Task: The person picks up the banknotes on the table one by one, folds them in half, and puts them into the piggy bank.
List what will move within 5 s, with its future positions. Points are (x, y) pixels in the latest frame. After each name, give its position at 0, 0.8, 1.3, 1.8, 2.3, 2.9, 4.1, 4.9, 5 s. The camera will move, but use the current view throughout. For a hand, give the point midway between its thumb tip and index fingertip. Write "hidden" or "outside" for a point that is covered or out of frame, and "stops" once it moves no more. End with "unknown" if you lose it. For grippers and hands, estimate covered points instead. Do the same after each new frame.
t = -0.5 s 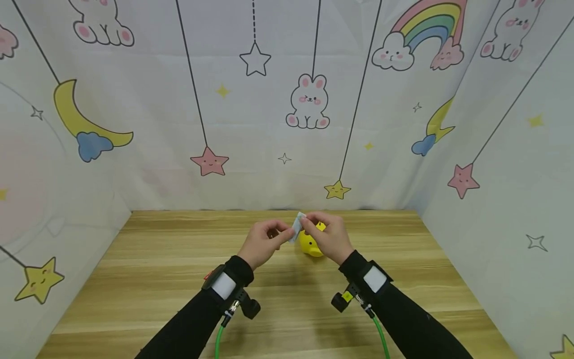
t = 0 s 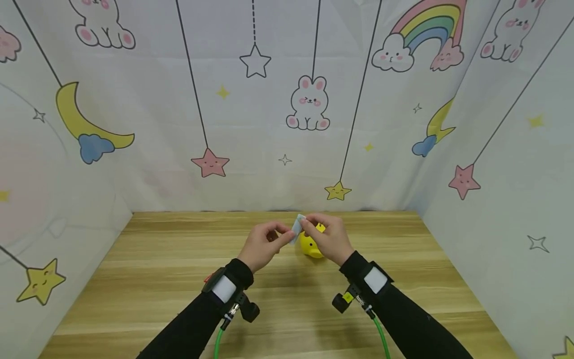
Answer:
folded pale blue banknote: (297, 228) (300, 226) (300, 226) (297, 231) (297, 233) (295, 235) (297, 227) (321, 215) (326, 213)
left hand: (289, 234) (290, 235) (289, 234) (289, 234) (288, 232) (287, 229) (289, 236) (302, 226) (304, 224)
right hand: (296, 222) (298, 220) (299, 221) (297, 224) (296, 226) (293, 228) (296, 220) (320, 211) (325, 208)

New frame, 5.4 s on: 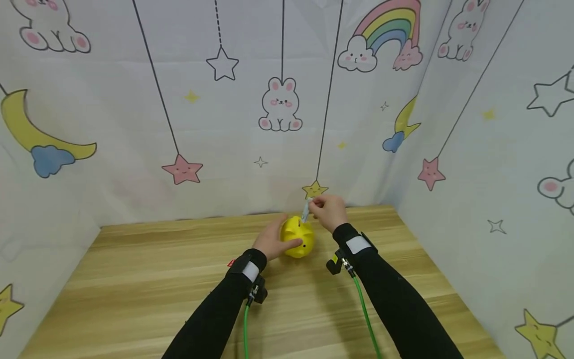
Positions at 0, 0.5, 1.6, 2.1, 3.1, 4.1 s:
right hand: (304, 204) (299, 206) (295, 209) (296, 219) (294, 217) unknown

